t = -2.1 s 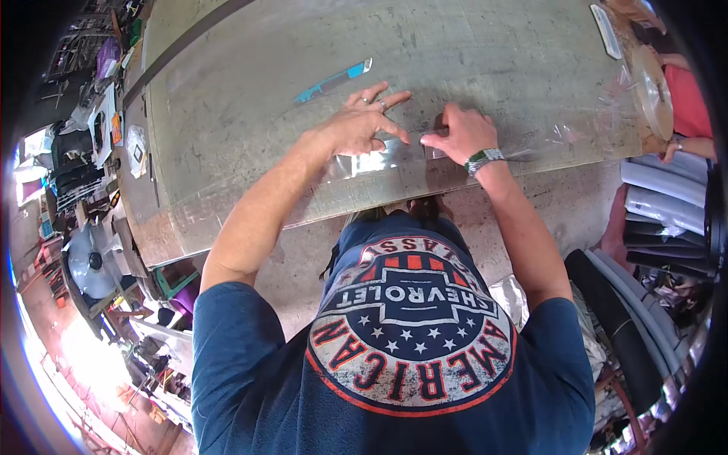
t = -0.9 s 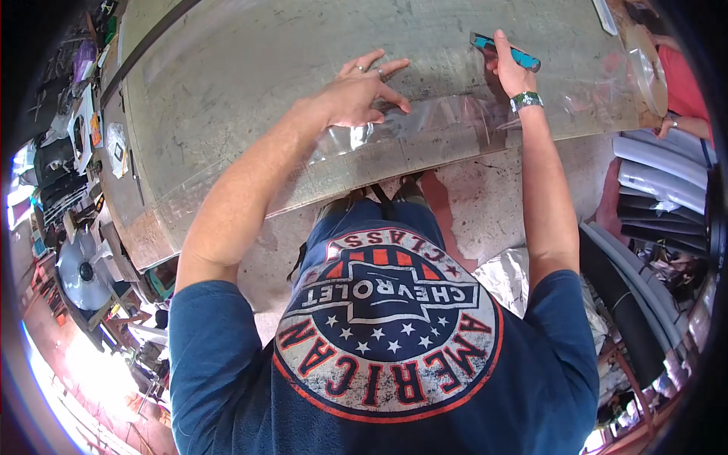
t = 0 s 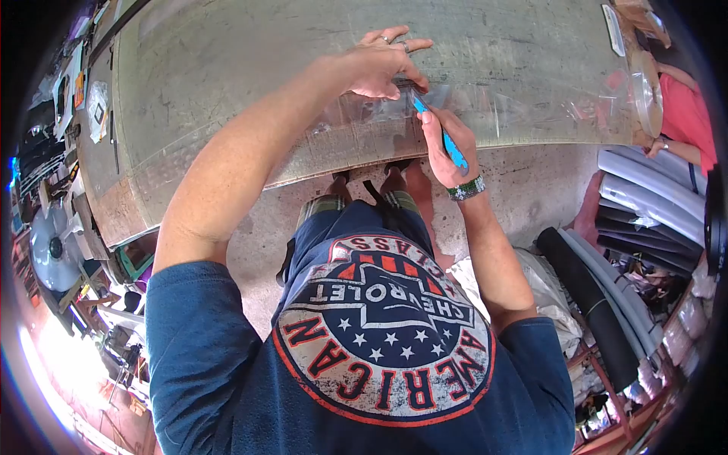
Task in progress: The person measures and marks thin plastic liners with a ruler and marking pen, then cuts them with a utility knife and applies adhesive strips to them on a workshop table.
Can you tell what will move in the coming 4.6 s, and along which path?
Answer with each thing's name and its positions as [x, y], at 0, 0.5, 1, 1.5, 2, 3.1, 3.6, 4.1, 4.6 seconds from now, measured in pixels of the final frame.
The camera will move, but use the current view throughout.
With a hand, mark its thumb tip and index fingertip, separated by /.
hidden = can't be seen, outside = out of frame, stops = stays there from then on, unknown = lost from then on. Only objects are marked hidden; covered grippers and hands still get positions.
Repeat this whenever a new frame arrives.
blue utility knife: [440, 134] [436, 129] [464, 161] [486, 71] [487, 75] [487, 75] [487, 75] [482, 65] [496, 17]
clear plastic strip: [284, 134] [284, 134] [284, 134] [284, 134] [207, 151] outside outside stops
clear plastic strip: hidden hidden hidden [523, 105] [523, 105] hidden hidden [542, 98] [539, 115]
left hand: [388, 94]/[422, 87] [389, 92]/[422, 85] [385, 87]/[420, 89] [375, 115]/[361, 84] [331, 106]/[326, 82] [148, 15]/[144, 19] [144, 27]/[133, 28] [431, 86]/[431, 63] [431, 91]/[425, 82]
right hand: [427, 116]/[426, 110] [421, 109]/[422, 104] [448, 147]/[440, 154] [496, 56]/[458, 49] [343, 103]/[331, 57] outside outside [491, 80]/[497, 68] [513, 20]/[512, 17]

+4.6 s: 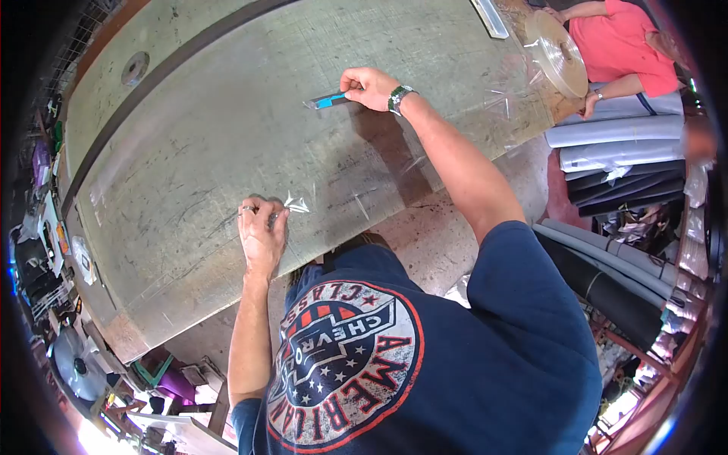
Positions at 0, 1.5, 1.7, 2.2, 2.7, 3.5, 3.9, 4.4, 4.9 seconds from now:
clear plastic strip: [404, 176] [176, 304] [172, 302] [174, 300] [201, 284] [209, 273] [204, 275] [204, 275] [216, 273]
left hand: [285, 216]/[278, 212] [139, 330]/[139, 331] [135, 330]/[135, 332] [134, 327]/[131, 329] [136, 323]/[137, 324] [136, 323]/[136, 325] [135, 323]/[136, 324] [134, 323]/[135, 324] [258, 252]/[266, 234]
right hand: [346, 94]/[346, 90] [202, 284]/[202, 279] [200, 283]/[201, 279] [204, 277]/[205, 273] [279, 237]/[284, 233] [292, 230]/[306, 219] [296, 228]/[312, 210] [299, 225]/[307, 190] [298, 225]/[307, 187]

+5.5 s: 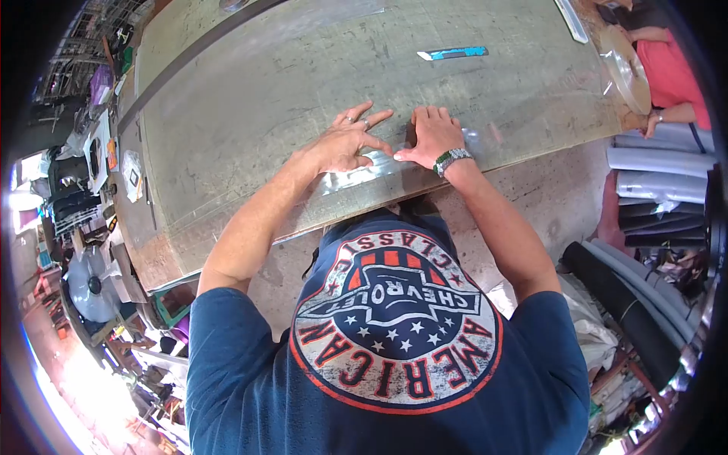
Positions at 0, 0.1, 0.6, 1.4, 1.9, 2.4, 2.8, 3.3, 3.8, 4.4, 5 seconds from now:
blue utility knife: [453, 53] [453, 53] [457, 53] [482, 61] [432, 204] [406, 180] [402, 175] [447, 204] [404, 121] [408, 122] [411, 123]
clear plastic strip: [290, 196] [290, 196] [290, 196] [290, 196] [290, 196] [290, 196] [290, 196] [290, 196] [290, 196] [225, 207] [240, 93]
right hand: [403, 153]/[419, 121] [411, 131]/[428, 105] [479, 61]/[482, 54] [463, 48]/[466, 57] [416, 187]/[407, 179] [385, 165]/[384, 165] [379, 161]/[382, 162] [424, 187]/[424, 173] [403, 134]/[412, 115] [274, 135]/[277, 133] outside

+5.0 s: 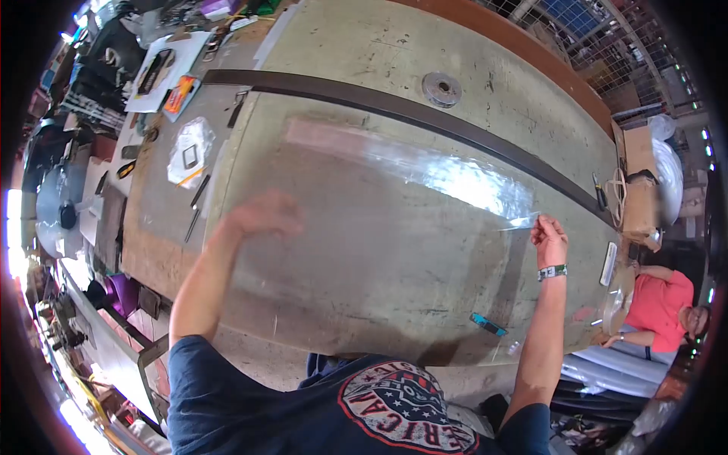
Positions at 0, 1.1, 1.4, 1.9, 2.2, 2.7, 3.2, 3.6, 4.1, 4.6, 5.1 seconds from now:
blue utility knife: [489, 325] [489, 325] [489, 325] [486, 325] [504, 311] [522, 294] stops
clear plastic strip: [392, 210] [424, 171] [439, 167] [439, 167] [439, 167] [439, 167] [439, 167] hidden hidden hidden hidden
clear plastic strip: hidden hidden hidden [524, 352] [524, 358] [525, 344] [470, 371] [429, 352] [498, 370] [533, 353] [572, 351]
left hand: [302, 231]/[298, 224] [299, 127]/[287, 113] [289, 157]/[275, 144] [467, 344]/[475, 333] [470, 343]/[475, 336] [371, 364]/[359, 357] [293, 331]/[277, 316] [303, 316]/[287, 299] [330, 345]/[309, 342] [550, 361]/[560, 349] [554, 340]/[557, 339]
right hand: [544, 216]/[542, 216] [531, 204]/[534, 206] [550, 266]/[553, 262] [492, 336]/[500, 328] [512, 320]/[515, 316] [471, 348]/[477, 322] [440, 374]/[448, 347] [449, 348]/[451, 341] [506, 358]/[513, 345] [564, 364]/[572, 355] [600, 347]/[604, 340]

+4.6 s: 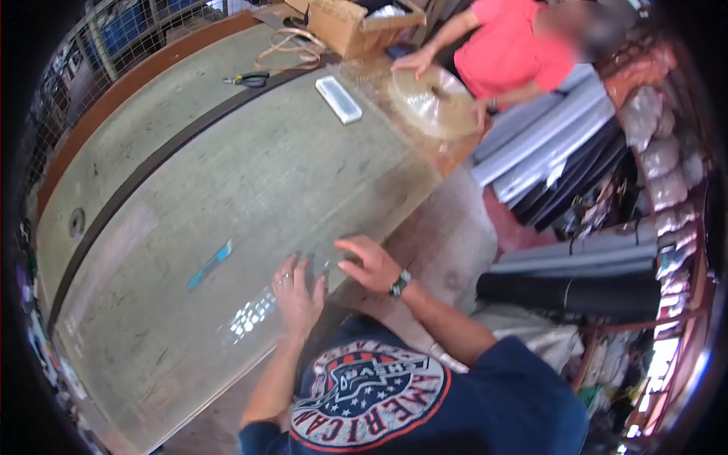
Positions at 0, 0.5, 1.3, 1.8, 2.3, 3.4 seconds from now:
clear plastic strip: [267, 305] [315, 257] [291, 296] [173, 385] [169, 386] [135, 428]
left hand: [324, 280]/[307, 259] [308, 254]/[307, 250] [182, 397]/[179, 398] [172, 387]/[162, 369] [147, 419]/[146, 414] [130, 434]/[128, 430]
right hand: [348, 262]/[343, 242] [429, 167]/[427, 153] [385, 228]/[367, 209] [180, 377]/[164, 353] [209, 318]/[217, 309] [138, 427]/[141, 425]

